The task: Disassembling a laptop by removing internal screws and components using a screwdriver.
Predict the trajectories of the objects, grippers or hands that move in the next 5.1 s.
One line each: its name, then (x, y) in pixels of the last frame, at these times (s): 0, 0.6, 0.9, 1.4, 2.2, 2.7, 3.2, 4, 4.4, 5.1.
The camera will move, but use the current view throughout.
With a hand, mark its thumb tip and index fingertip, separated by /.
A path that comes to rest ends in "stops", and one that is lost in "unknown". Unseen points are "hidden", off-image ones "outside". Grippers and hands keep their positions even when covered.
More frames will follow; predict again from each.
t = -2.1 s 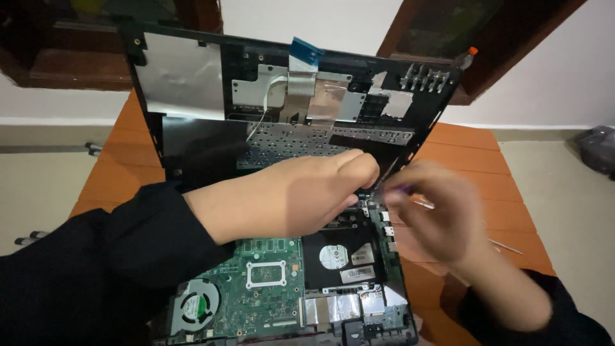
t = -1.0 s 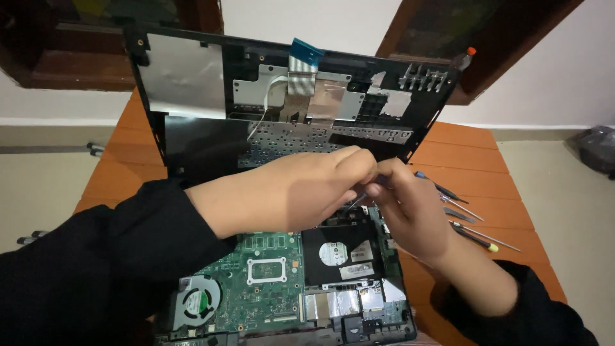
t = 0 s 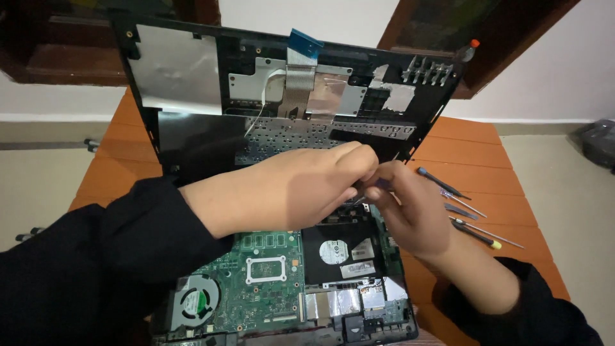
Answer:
left hand: (351, 197)/(350, 189) (348, 194)/(344, 182) (348, 191)/(344, 184) (348, 193)/(350, 179) (349, 197)/(355, 185) (347, 197)/(351, 180) (345, 195)/(349, 176) (346, 197)/(353, 178) stops
right hand: (373, 189)/(372, 184) (357, 188)/(373, 187) (375, 195)/(358, 189) (358, 194)/(375, 195) (367, 192)/(358, 195) (359, 209)/(369, 181) (359, 197)/(367, 192) (355, 200)/(370, 191) (350, 209)/(358, 205) (391, 203)/(375, 170)

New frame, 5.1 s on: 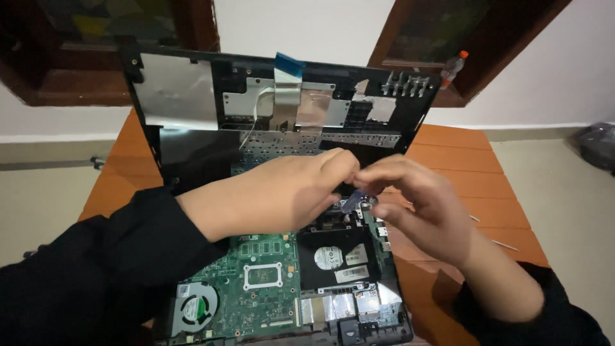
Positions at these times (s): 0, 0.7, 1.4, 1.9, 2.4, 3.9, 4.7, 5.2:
small screwdriver with translucent purple handle: (353, 201) (353, 203) (354, 202) (358, 200) (357, 198) (352, 201) (359, 199) (373, 186)
right hand: (375, 207)/(360, 178) (354, 218)/(347, 189) (346, 212)/(353, 201) (342, 207)/(368, 209) (343, 215)/(365, 203) (339, 216)/(362, 200) (339, 208)/(343, 214) (356, 201)/(361, 190)

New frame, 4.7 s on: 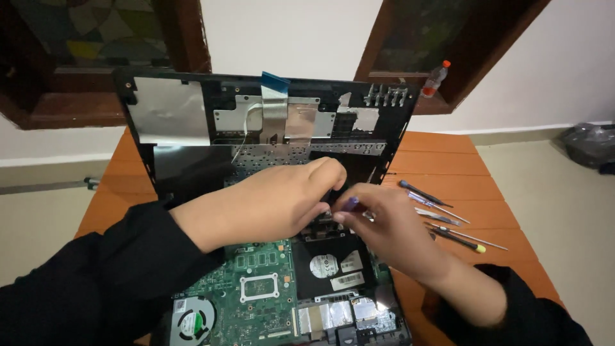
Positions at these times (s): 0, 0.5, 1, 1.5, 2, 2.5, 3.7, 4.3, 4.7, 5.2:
small screwdriver with translucent purple handle: (349, 205) (361, 191) (397, 196) (393, 237) (401, 256) (407, 259) (397, 267) (399, 274) (398, 277) (396, 287)
left hand: (322, 212)/(331, 192) (326, 213)/(331, 198) (323, 216)/(334, 198) (352, 241)/(356, 232) (344, 236)/(348, 222) (354, 254)/(354, 247) (356, 284)/(375, 273) (356, 278)/(382, 281) (352, 280)/(379, 279) (346, 274)/(368, 281)
right hand: (330, 214)/(334, 220) (345, 206)/(350, 196) (378, 206)/(387, 199) (399, 235)/(405, 229) (412, 260)/(419, 253) (395, 266)/(399, 260) (389, 276)/(391, 262) (389, 282)/(391, 262) (386, 285)/(389, 272) (382, 290)/(381, 284)

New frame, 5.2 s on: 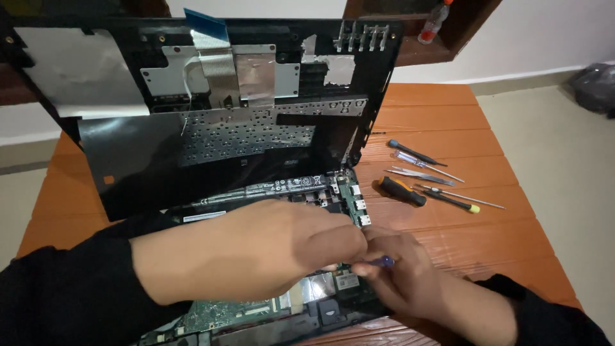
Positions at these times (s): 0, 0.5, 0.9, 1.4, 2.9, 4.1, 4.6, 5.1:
small screwdriver with translucent purple handle: (377, 262) (383, 251) (388, 254) (386, 237) (382, 235) (383, 242) (383, 230) (392, 231)
left hand: (316, 255)/(338, 263) (370, 252)/(325, 284) (351, 280)/(350, 277) (352, 265)/(351, 260) (331, 233)/(350, 234) (314, 222)/(334, 225) (317, 226)/(339, 231) (332, 235)/(343, 230)
right hand: (361, 266)/(360, 259) (373, 259)/(373, 246) (380, 264)/(380, 250) (373, 242)/(377, 244) (366, 242)/(373, 236) (367, 247)/(370, 236) (367, 234)/(375, 232) (384, 238)/(396, 231)

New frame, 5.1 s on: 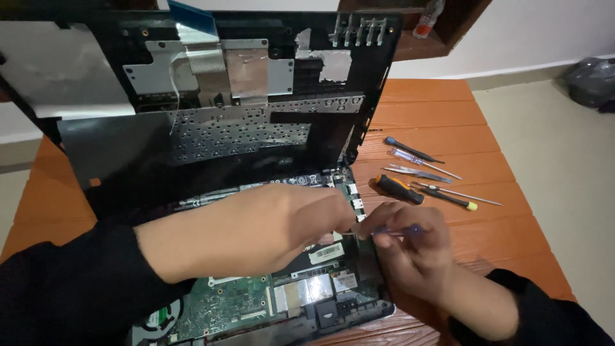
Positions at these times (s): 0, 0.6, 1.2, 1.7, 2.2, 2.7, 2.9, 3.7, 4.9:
left hand: (328, 237)/(340, 232) (337, 253)/(336, 254) (343, 256)/(346, 251) (333, 257)/(363, 244) (334, 245)/(347, 249) (321, 242)/(345, 233) (336, 248)/(346, 243) (336, 250)/(353, 244) (316, 236)/(349, 234)
right hand: (382, 239)/(394, 231) (371, 232)/(371, 221) (371, 242)/(375, 228) (371, 239)/(379, 225) (370, 236)/(377, 230) (367, 235)/(369, 242) (369, 237)/(377, 229) (371, 238)/(376, 232) (369, 238)/(380, 242)

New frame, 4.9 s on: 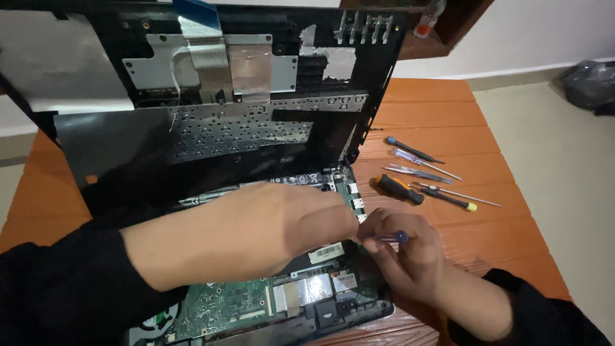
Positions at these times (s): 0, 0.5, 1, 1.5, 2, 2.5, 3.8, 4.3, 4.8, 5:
left hand: (318, 237)/(352, 236) (316, 227)/(357, 226) (315, 227)/(336, 232) (322, 226)/(347, 229) (324, 234)/(353, 232) (331, 236)/(350, 233) (317, 235)/(355, 235) (324, 234)/(357, 234) (327, 239)/(337, 236) (325, 232)/(347, 228)

